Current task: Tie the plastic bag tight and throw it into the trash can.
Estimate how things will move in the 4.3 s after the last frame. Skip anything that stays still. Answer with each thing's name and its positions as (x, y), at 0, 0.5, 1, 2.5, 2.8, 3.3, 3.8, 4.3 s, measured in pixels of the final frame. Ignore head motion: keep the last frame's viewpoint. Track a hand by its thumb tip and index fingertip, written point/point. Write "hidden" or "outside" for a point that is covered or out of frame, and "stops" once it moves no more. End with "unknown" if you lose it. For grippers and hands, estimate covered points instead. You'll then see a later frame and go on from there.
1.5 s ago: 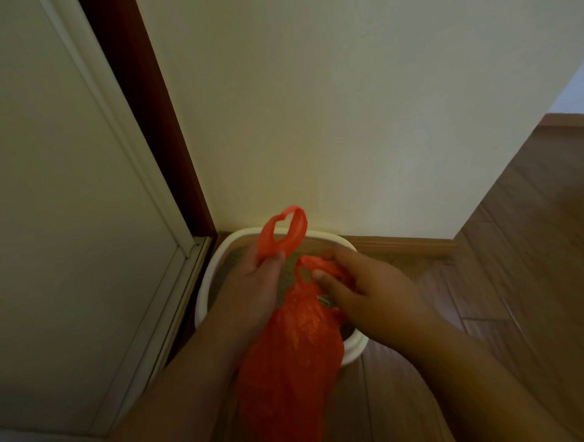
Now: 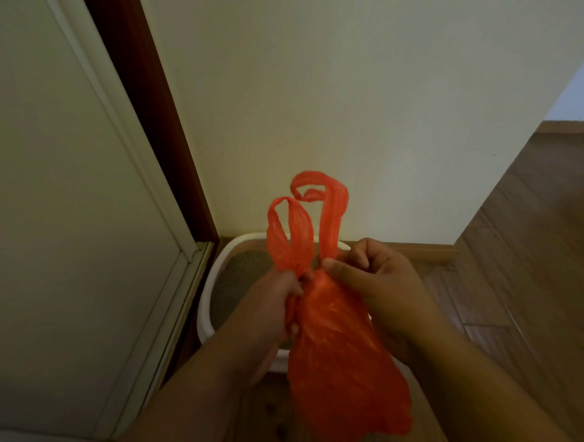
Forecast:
red plastic bag: (339, 337) (318, 345) (330, 333) (319, 339) (326, 343) (337, 341) (338, 341) (324, 332)
left hand: (300, 279)/(321, 283) (307, 271)/(306, 235) (311, 256)/(320, 261) (312, 272)/(316, 266) (306, 275)/(316, 271) (318, 287)/(327, 279) (315, 276)/(327, 281) (298, 267)/(315, 270)
right hand: (323, 264)/(354, 268) (311, 272)/(302, 279) (333, 247)/(313, 267) (317, 265)/(306, 268) (310, 272)/(303, 271) (319, 253)/(327, 256) (328, 256)/(330, 259) (368, 230)/(321, 243)

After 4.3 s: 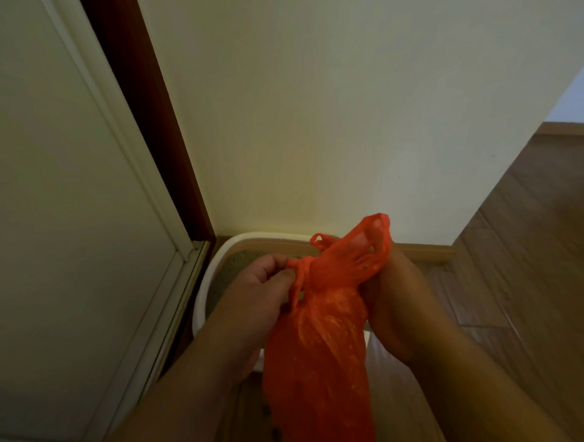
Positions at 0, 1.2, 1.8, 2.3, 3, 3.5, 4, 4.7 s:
red plastic bag: (321, 337) (318, 362) (296, 359) (308, 344) (323, 339) (321, 343) (325, 355) (315, 354)
left hand: (295, 270)/(312, 273) (295, 265)/(264, 308) (279, 270)/(265, 304) (294, 273)/(310, 245) (333, 301)/(324, 258) (323, 299)/(321, 283) (352, 325)/(320, 242) (314, 303)/(307, 265)
right hand: (368, 234)/(319, 246) (339, 255)/(323, 252) (351, 251)/(335, 255) (319, 263)/(305, 250) (309, 271)/(310, 255) (307, 278)/(296, 258) (319, 257)/(312, 264) (298, 280)/(303, 278)

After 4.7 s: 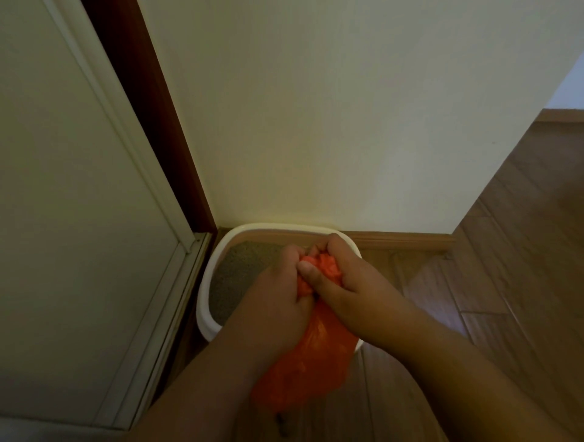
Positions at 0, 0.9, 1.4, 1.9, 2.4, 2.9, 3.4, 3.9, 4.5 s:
red plastic bag: (317, 335) (326, 350) (318, 341) (315, 344) (308, 322) (301, 322) (333, 273) hidden hidden
left hand: (315, 286)/(308, 251) (329, 305)/(313, 242) (316, 285)/(307, 258) (315, 281)/(307, 270) (314, 292)/(304, 239) (298, 290)/(295, 246) (332, 230)/(325, 199) unknown
right hand: (299, 264)/(304, 262) (309, 258)/(299, 255) (292, 263)/(299, 254) (294, 269)/(298, 258) (300, 263)/(305, 248) (295, 279)/(299, 252) (319, 218)/(320, 189) unknown

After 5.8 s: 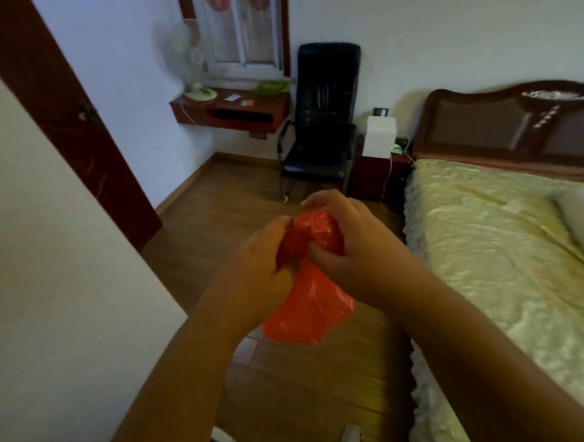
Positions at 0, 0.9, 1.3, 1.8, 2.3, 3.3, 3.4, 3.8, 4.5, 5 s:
red plastic bag: (307, 283) (427, 165) (410, 121) (374, 105) (380, 93) (358, 167) (356, 178) (354, 210) (350, 224) (350, 218)
left hand: (301, 250)/(300, 216) (398, 177)/(408, 157) (400, 141)/(410, 125) (373, 122)/(380, 111) (373, 107)/(374, 98) (357, 170)/(357, 168) (355, 180)/(355, 179) (352, 209)/(352, 210) (351, 229)/(349, 225) (348, 221)/(346, 221)
right hand: (303, 243)/(301, 199) (409, 164)/(415, 142) (407, 128)/(413, 109) (377, 112)/(383, 101) (378, 101)/(379, 92) (361, 167)/(363, 162) (359, 177)/(360, 172) (357, 207)/(357, 204) (356, 224)/(353, 223) (351, 217)/(351, 217)

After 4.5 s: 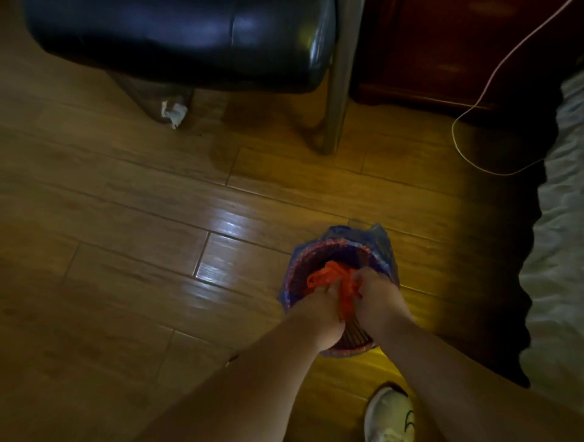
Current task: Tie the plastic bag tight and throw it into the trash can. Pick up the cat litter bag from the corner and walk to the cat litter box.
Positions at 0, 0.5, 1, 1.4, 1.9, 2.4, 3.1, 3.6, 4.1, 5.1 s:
left hand: (339, 312)/(338, 274) (329, 300)/(324, 277) unknown
right hand: (360, 291)/(352, 275) (342, 282)/(346, 260) unknown

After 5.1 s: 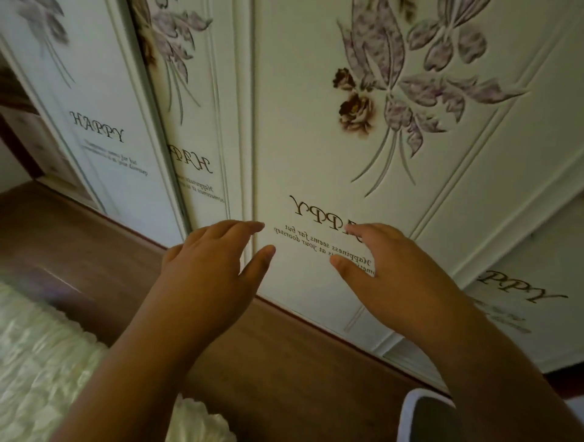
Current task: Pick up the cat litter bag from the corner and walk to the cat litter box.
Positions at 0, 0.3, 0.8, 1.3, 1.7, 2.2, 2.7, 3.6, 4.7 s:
left hand: (274, 247)/(265, 214) (191, 183)/(181, 162) (110, 128)/(83, 119) (72, 116)/(47, 116) outside outside outside outside outside
right hand: (332, 253)/(345, 222) (242, 184)/(254, 159) (150, 121)/(146, 106) (97, 111)/(88, 100) (18, 85)/(16, 76) outside outside outside outside

